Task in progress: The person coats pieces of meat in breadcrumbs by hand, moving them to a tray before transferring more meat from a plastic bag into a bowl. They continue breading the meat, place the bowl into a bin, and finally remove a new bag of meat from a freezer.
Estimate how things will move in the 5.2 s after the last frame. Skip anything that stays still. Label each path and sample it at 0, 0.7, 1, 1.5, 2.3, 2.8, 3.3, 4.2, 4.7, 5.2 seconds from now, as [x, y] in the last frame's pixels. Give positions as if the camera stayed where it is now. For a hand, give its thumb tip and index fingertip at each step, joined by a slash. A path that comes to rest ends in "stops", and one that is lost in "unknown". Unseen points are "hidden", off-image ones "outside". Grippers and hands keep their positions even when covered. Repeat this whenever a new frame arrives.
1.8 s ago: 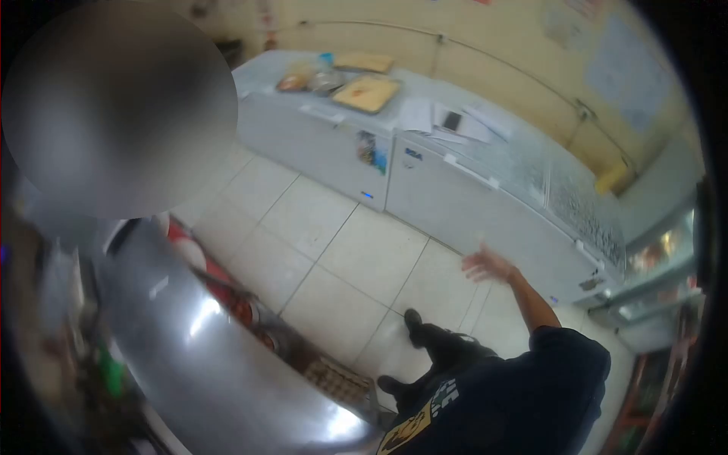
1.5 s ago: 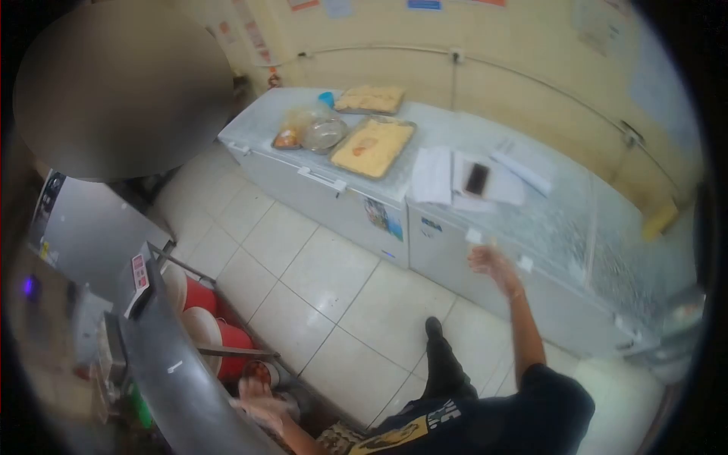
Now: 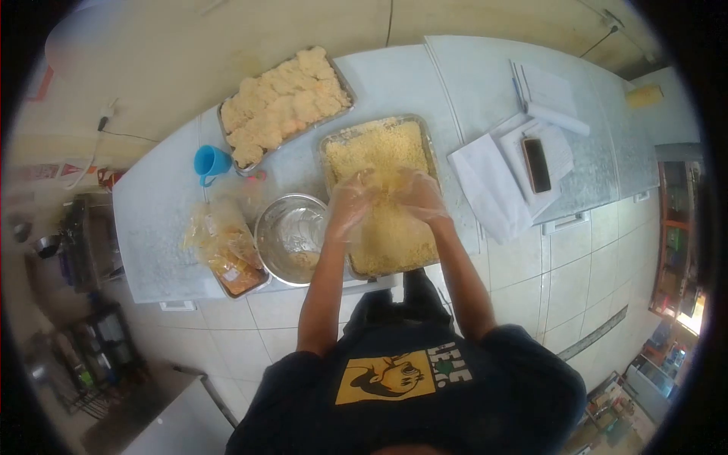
left hand: [378, 179]/[373, 167] [385, 149]/[378, 162] [382, 170]/[375, 167] [369, 196]/[358, 180] [366, 213]/[354, 199] [353, 190]/[344, 175] [375, 145]/[364, 149] [359, 182]/[358, 173] [366, 202]/[357, 191] [362, 184]/[351, 175]
right hand: [396, 188]/[398, 175] [407, 156]/[396, 155] [394, 183]/[392, 178] [372, 192]/[385, 164] [394, 177]/[414, 175] [388, 199]/[391, 189] [387, 146]/[398, 143] [366, 191]/[384, 162] [349, 182]/[343, 153] [389, 172]/[392, 176]

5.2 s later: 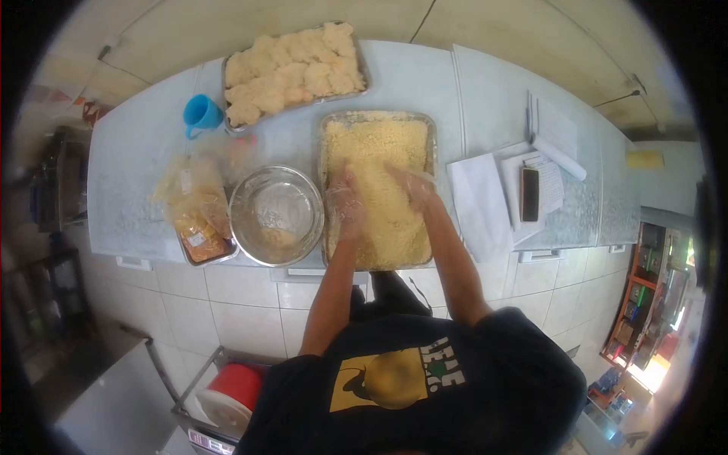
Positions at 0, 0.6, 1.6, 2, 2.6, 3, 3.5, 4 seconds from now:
breaded meat piece: hidden hidden [371, 172] [374, 173] [378, 174] [380, 174] [371, 174] [392, 170]
left hand: [358, 172]/[349, 160] [354, 150]/[355, 138] [363, 172]/[367, 160] [352, 187]/[348, 162] [349, 180]/[341, 172] [370, 185]/[363, 178] [359, 180]/[353, 169] [368, 199]/[361, 201]
right hand: [389, 166]/[389, 171] [378, 184]/[388, 181] [367, 187]/[386, 165] [355, 190]/[364, 159] [373, 163]/[385, 144] [390, 182]/[384, 155] [385, 179]/[374, 157] [392, 160]/[391, 144]

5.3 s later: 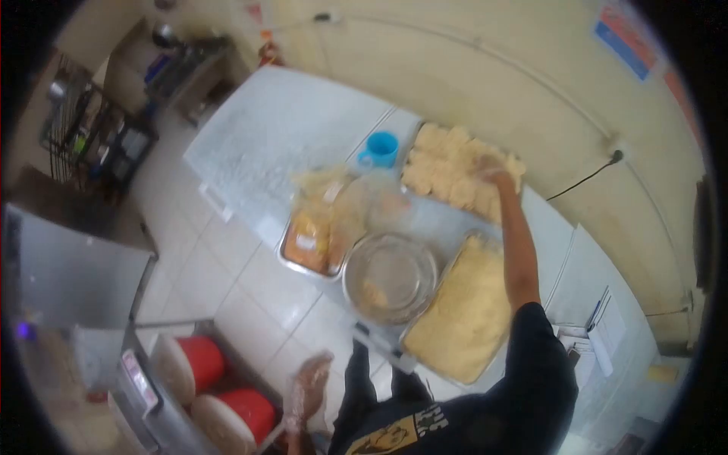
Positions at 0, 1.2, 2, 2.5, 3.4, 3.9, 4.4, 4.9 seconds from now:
orange marinated meat piece: hidden hidden [307, 222] [322, 240] [338, 252] [340, 256] [389, 263] [374, 287]
clear plastic bag of meat: [379, 208] [386, 227] [343, 204] [355, 207] [363, 205] [360, 206] [373, 210] [373, 210]
left hand: [327, 367]/[330, 357] [296, 244]/[296, 226] [302, 225]/[313, 214] [312, 247]/[322, 235] [328, 233]/[340, 228] [313, 227]/[325, 209] [338, 283]/[338, 282] [354, 287]/[351, 281]
right hand: [470, 169]/[477, 161] [344, 235]/[354, 236] [307, 230]/[309, 215] [344, 232]/[343, 222] [335, 260]/[347, 245] [362, 263]/[372, 257] [387, 266]/[393, 262] [380, 303]/[383, 294]

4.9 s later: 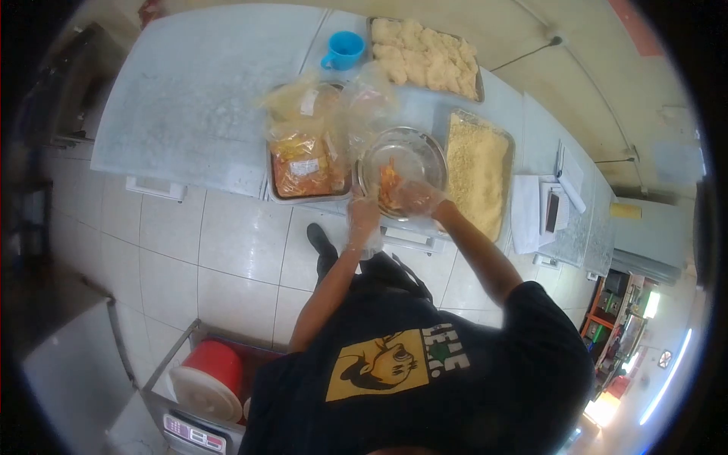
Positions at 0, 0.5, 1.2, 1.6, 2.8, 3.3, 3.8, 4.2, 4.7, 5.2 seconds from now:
orange marinated meat piece: [389, 185] [385, 184] [395, 196] [405, 186] [392, 152] [395, 176] [383, 159] [397, 163] [401, 180] [387, 172]
left hand: [377, 193]/[369, 189] [379, 192]/[376, 192] [373, 194]/[368, 186] [374, 190]/[368, 189] [372, 190]/[366, 182] [372, 186]/[367, 183] [370, 191]/[367, 193] [372, 190]/[364, 175] [371, 188]/[367, 188] [370, 187]/[365, 180]
right hand: [404, 198]/[401, 190] [392, 190]/[388, 182] [417, 199]/[411, 192] [419, 174]/[419, 176] [388, 169]/[386, 164] [409, 173]/[408, 171] [378, 158]/[382, 147] [419, 163]/[420, 158] [405, 196]/[410, 196] [400, 167]/[398, 165]

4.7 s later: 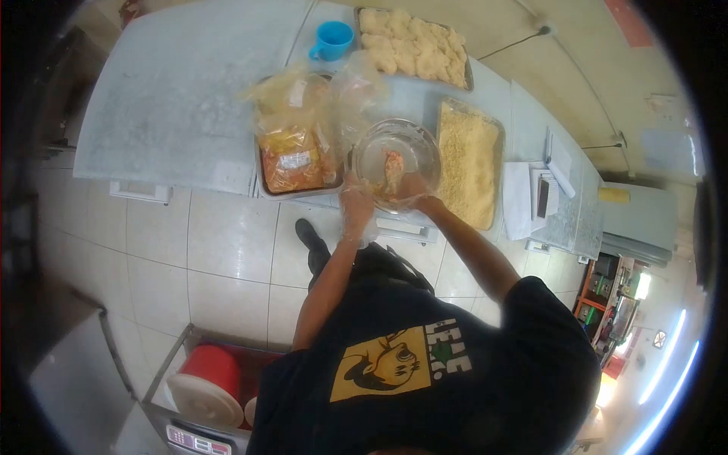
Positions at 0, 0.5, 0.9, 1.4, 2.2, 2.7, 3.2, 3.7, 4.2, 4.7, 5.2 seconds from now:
orange marinated meat piece: [394, 171] [381, 163] [407, 158] [392, 153] [374, 149] [419, 161] [484, 180] [484, 180] [484, 180] hidden hidden
left hand: [366, 179]/[361, 179] [364, 179]/[358, 171] [363, 181]/[361, 180] [363, 178]/[359, 172] [365, 175]/[361, 174] [369, 197]/[363, 188] [474, 166]/[463, 165] [493, 139]/[480, 133] [503, 143]/[490, 138] [488, 135]/[471, 141] [493, 151]/[492, 140]
right hand: [399, 187]/[404, 186] [395, 156]/[392, 154] [422, 155]/[425, 155] [401, 151]/[406, 149] [379, 147]/[380, 143] [441, 150]/[441, 145] [487, 206]/[486, 210] [493, 157]/[486, 168] [498, 165]/[495, 158] [490, 134]/[480, 139] [484, 167]/[488, 161]

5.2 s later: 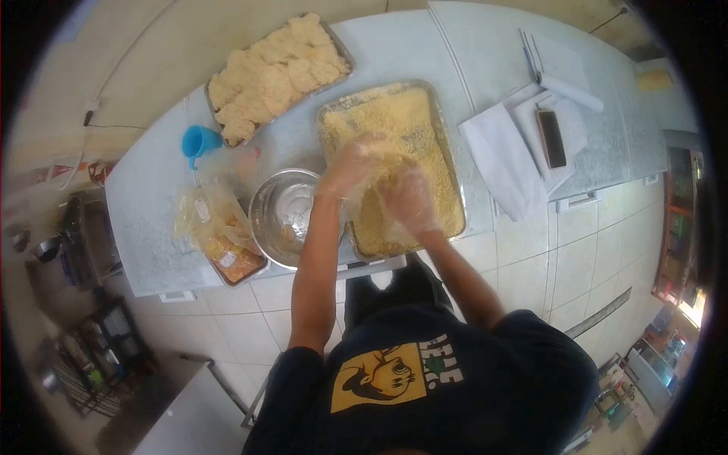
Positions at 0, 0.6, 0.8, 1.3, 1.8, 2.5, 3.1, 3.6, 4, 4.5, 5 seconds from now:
left hand: [379, 156]/[381, 134] [387, 236]/[380, 218] [400, 234]/[387, 234] [400, 212]/[394, 188] [385, 191]/[374, 174] [364, 214]/[351, 198] [371, 150]/[350, 135] [363, 137]/[347, 124] [376, 114]/[359, 105] [373, 119]/[367, 121] [352, 137]/[347, 133]
right hand: [383, 182]/[395, 163] [386, 181]/[401, 156] [410, 200]/[423, 206] [396, 176]/[404, 167] [383, 134]/[391, 111] [355, 157]/[362, 118] [390, 126]/[408, 125] [393, 143]/[395, 148] [381, 113]/[399, 115] [388, 133]/[387, 119] [365, 163]/[377, 127]

